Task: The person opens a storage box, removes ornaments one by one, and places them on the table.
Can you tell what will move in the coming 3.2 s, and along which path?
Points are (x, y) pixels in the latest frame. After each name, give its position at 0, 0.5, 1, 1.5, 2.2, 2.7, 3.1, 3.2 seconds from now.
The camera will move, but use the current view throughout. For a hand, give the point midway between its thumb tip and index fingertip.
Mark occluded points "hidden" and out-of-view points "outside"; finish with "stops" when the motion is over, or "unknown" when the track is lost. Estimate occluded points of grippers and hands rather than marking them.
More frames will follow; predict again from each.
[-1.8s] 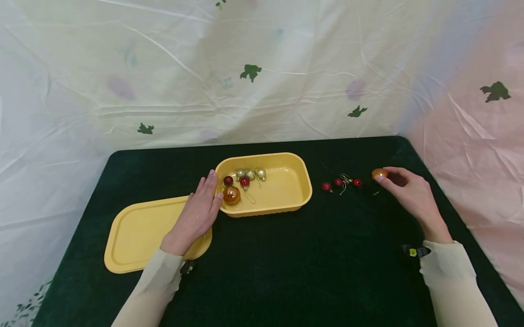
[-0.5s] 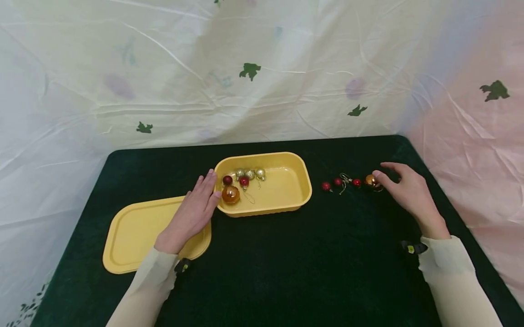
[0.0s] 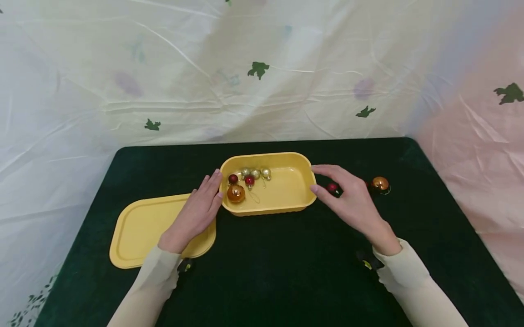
large copper ball ornament: (236, 193) (236, 193) (236, 193) (235, 191) (236, 189) (248, 185) (261, 182) hidden
right hand: (312, 179) (251, 184) (234, 186) (231, 190) (235, 187) (248, 184) (262, 180) unknown

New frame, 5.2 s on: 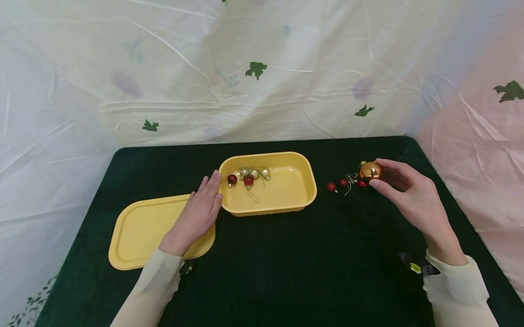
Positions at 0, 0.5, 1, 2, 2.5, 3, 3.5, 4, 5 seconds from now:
large copper ball ornament: (370, 172) (394, 171) (406, 174) (400, 183) stops
right hand: (373, 170) (398, 170) (410, 172) (401, 181) (404, 180) (406, 168) (372, 171) (317, 177) (265, 172)

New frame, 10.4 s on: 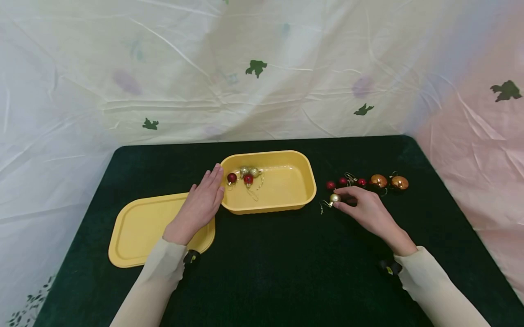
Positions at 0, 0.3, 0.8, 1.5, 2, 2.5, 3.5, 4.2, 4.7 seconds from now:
right hand: (335, 198) (334, 199) (334, 200) (326, 185) (285, 184) (254, 183) (243, 182) (245, 185) (247, 185)

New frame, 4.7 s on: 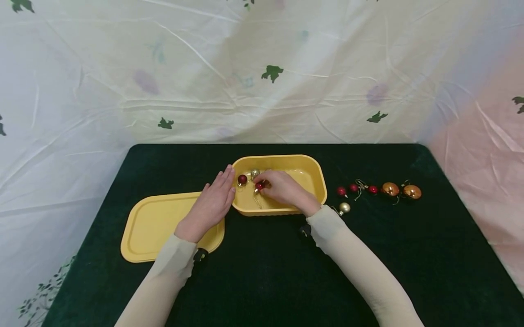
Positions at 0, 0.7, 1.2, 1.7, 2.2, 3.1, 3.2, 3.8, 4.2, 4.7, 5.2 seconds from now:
small red ball ornament: (260, 185) (269, 182) (284, 181) (301, 180) (315, 185) (354, 193) (357, 194) (365, 198) (362, 202) stops
right hand: (257, 187) (267, 182) (282, 181) (300, 182) (314, 187) (351, 192) (353, 193) (364, 198) (362, 201) stops

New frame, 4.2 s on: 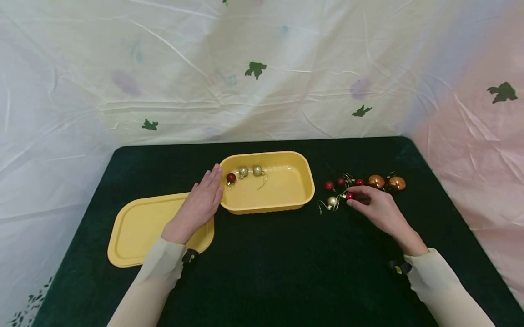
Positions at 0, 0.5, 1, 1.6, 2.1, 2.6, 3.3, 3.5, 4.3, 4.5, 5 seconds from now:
small gold ball ornament: (257, 171) (257, 171) (257, 171) (257, 171) (257, 171) (257, 171) (257, 171) (259, 172) (265, 171) (267, 171) (276, 169)
right hand: (349, 195) (347, 197) (348, 196) (326, 181) (274, 173) (261, 175) (254, 174) (256, 174) (261, 171) (263, 170) (272, 169)

